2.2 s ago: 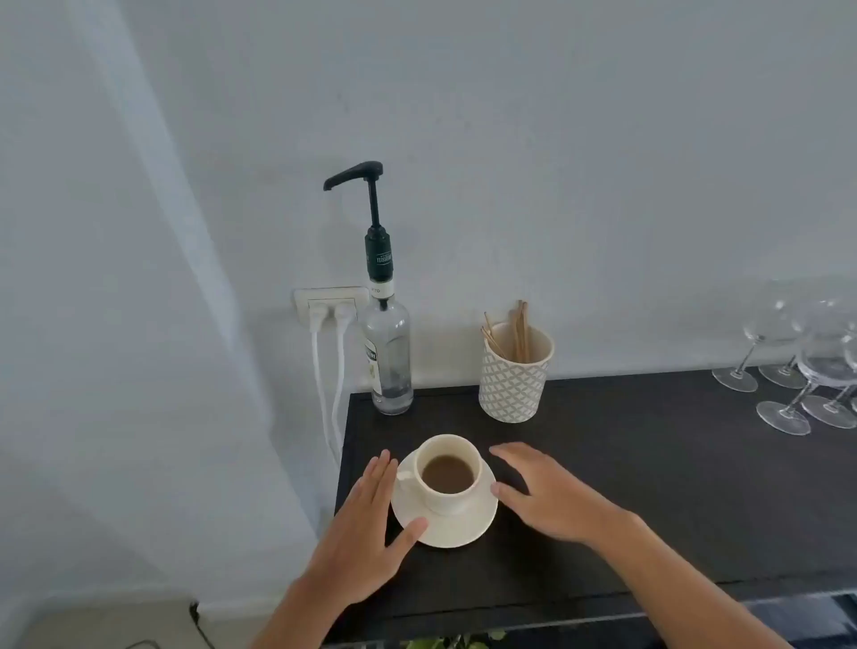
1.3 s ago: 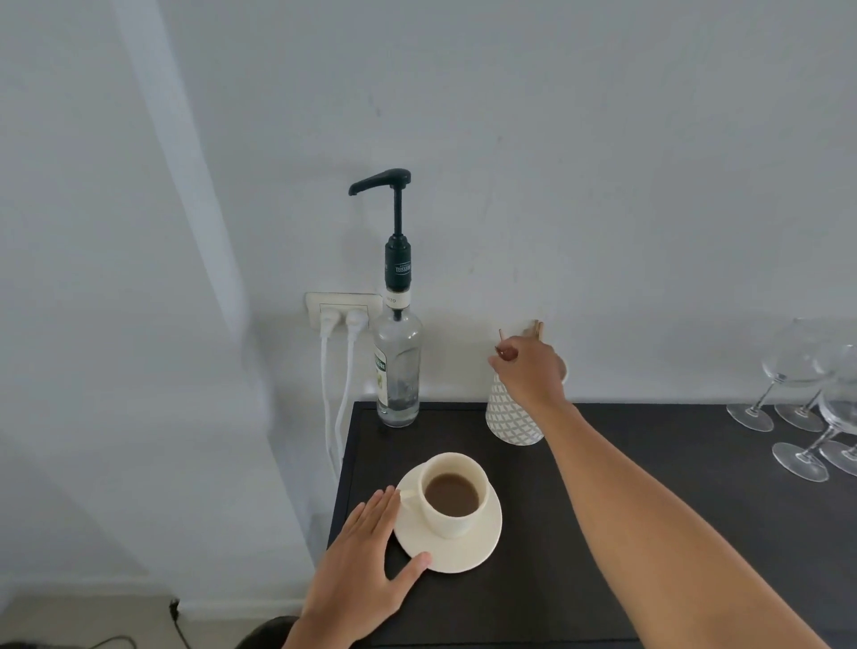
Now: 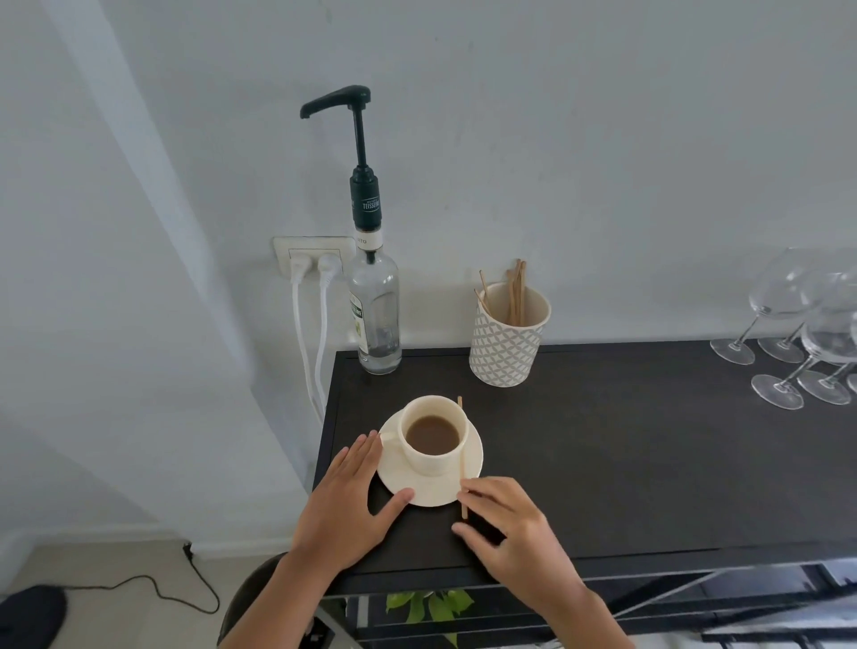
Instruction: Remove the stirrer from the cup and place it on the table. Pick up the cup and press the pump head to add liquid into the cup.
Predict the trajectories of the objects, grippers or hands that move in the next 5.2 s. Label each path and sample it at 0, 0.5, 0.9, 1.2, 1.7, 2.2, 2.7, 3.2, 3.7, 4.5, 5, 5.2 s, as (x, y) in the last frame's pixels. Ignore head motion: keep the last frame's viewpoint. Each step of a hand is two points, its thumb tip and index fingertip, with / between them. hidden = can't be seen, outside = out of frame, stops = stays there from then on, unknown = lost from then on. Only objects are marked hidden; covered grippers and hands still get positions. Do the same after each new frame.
cream coffee cup: (433, 435) (433, 435) (433, 435) (431, 434) (395, 368) (304, 191) (286, 149) (289, 162) (289, 163) (349, 276) (419, 418) (426, 424)
wooden stirrer: (462, 458) (466, 456) (456, 422) stops
dark green pump head: (340, 98) (340, 98) (340, 98) (340, 98) (340, 98) (329, 100) (325, 101) (317, 97) (313, 92) (311, 108) stops
left hand: (414, 485)/(381, 424) (413, 486)/(381, 424) (382, 457)/(367, 422) (398, 448)/(400, 428) (357, 376)/(363, 372) (256, 193)/(264, 188) (238, 147)/(241, 138) (241, 160)/(252, 162) (241, 162)/(249, 157) (311, 286)/(312, 275) (390, 436)/(392, 422) (396, 443)/(399, 429)
right hand: (458, 526)/(457, 492) (464, 489)/(460, 471) (478, 455)/(479, 420) (458, 453)/(455, 406) (423, 374)/(409, 339) (377, 132)/(346, 76) (374, 147)/(340, 81) (375, 151)/(341, 77) (379, 156)/(340, 75) (396, 261)/(370, 238) (454, 419)/(428, 395) (463, 427)/(443, 400)

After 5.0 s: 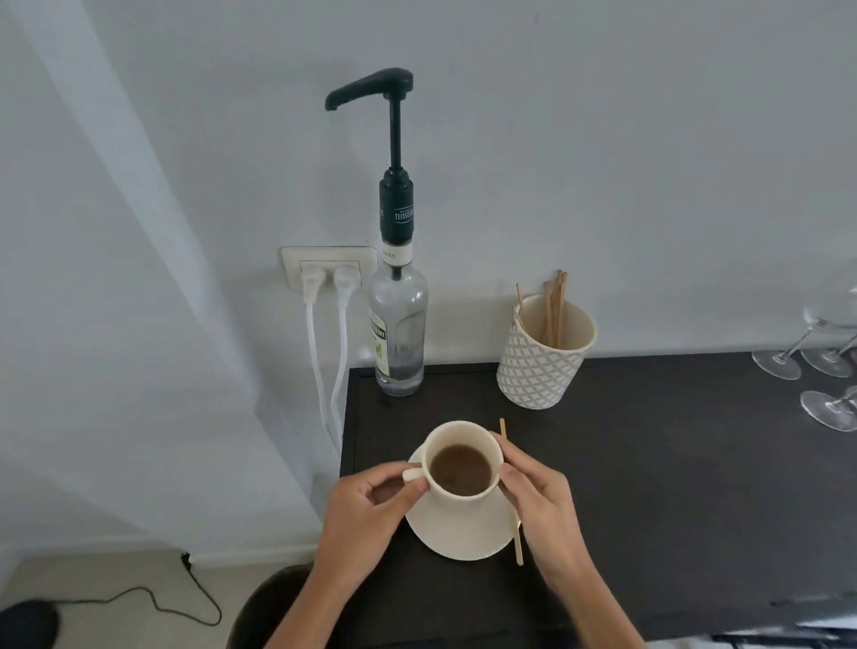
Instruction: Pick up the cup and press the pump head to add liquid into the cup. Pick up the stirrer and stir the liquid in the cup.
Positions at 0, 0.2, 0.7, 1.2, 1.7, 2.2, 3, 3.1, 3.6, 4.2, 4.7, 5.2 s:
wooden stirrer: (512, 492) (512, 492) (507, 497) (561, 427) (501, 454) (499, 462) (479, 470) (470, 445) (501, 425) (478, 454) (491, 432) (516, 440)
right hand: (499, 463)/(475, 442) (507, 470)/(487, 443) (511, 546)/(488, 529) (595, 430)/(597, 423) (520, 442)/(508, 444) (505, 441)/(498, 449) (488, 454)/(479, 464) (483, 438)/(470, 443) (516, 412)/(506, 415) (488, 446)/(478, 454) (507, 423)/(495, 426) (528, 423)/(520, 432)

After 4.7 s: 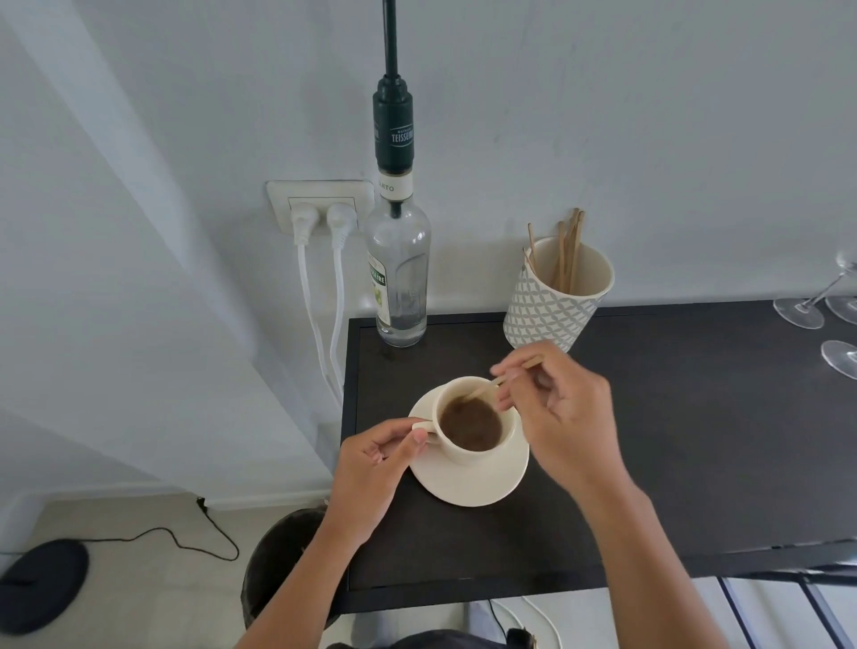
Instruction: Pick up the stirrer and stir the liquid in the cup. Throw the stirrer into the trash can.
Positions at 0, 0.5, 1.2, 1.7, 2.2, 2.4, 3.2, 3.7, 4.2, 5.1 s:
wooden stirrer: (501, 380) (528, 388) (497, 399) (521, 420) (556, 395) (595, 402) (565, 394) (549, 400) (563, 386) hidden
left hand: (422, 434)/(431, 423) (421, 434)/(432, 423) (421, 436)/(431, 425) (422, 435)/(430, 422) (420, 434)/(428, 420) (419, 435)/(427, 421) (421, 437)/(427, 420) (418, 441)/(425, 422) (409, 443)/(406, 417) (184, 529)/(197, 514)
right hand: (516, 372)/(503, 375) (539, 371)/(531, 381) (514, 391)/(502, 395) (534, 397)/(527, 407) (602, 381)/(597, 370) (641, 395)/(640, 384) (613, 387)/(608, 373) (596, 394)/(591, 383) (608, 375)/(605, 368) (300, 457)/(288, 455)

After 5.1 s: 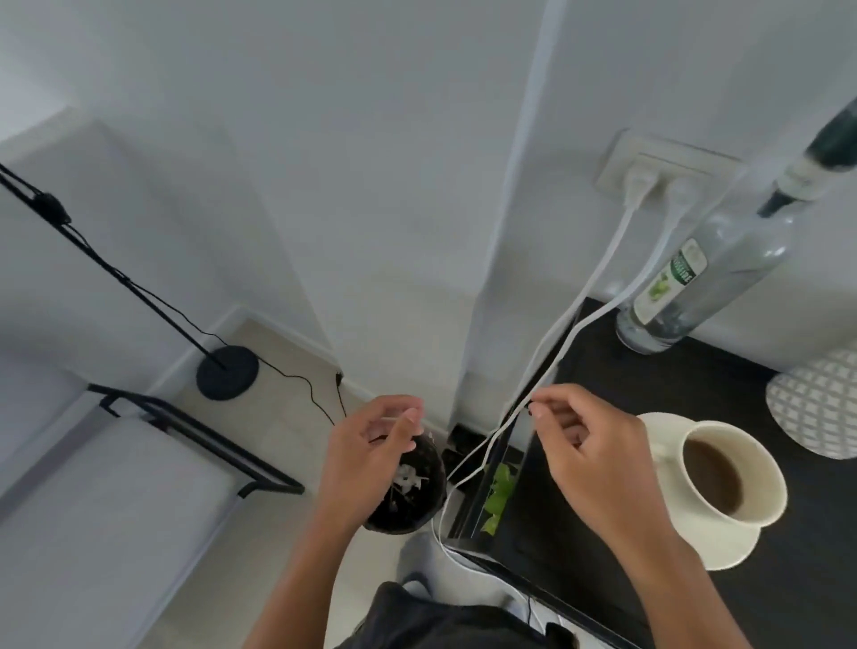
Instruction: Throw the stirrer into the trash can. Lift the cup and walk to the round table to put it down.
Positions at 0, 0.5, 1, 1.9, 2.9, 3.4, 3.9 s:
cream coffee cup: (726, 474) (726, 474) (710, 472) outside outside hidden hidden
cream saucer: (696, 495) (696, 495) (700, 504) outside outside outside hidden
left hand: (412, 412)/(425, 406) (647, 426)/(627, 409) (680, 446)/(643, 426) outside unknown
right hand: (537, 411)/(527, 402) (821, 492)/(815, 477) (776, 484)/(766, 470) outside outside outside unknown

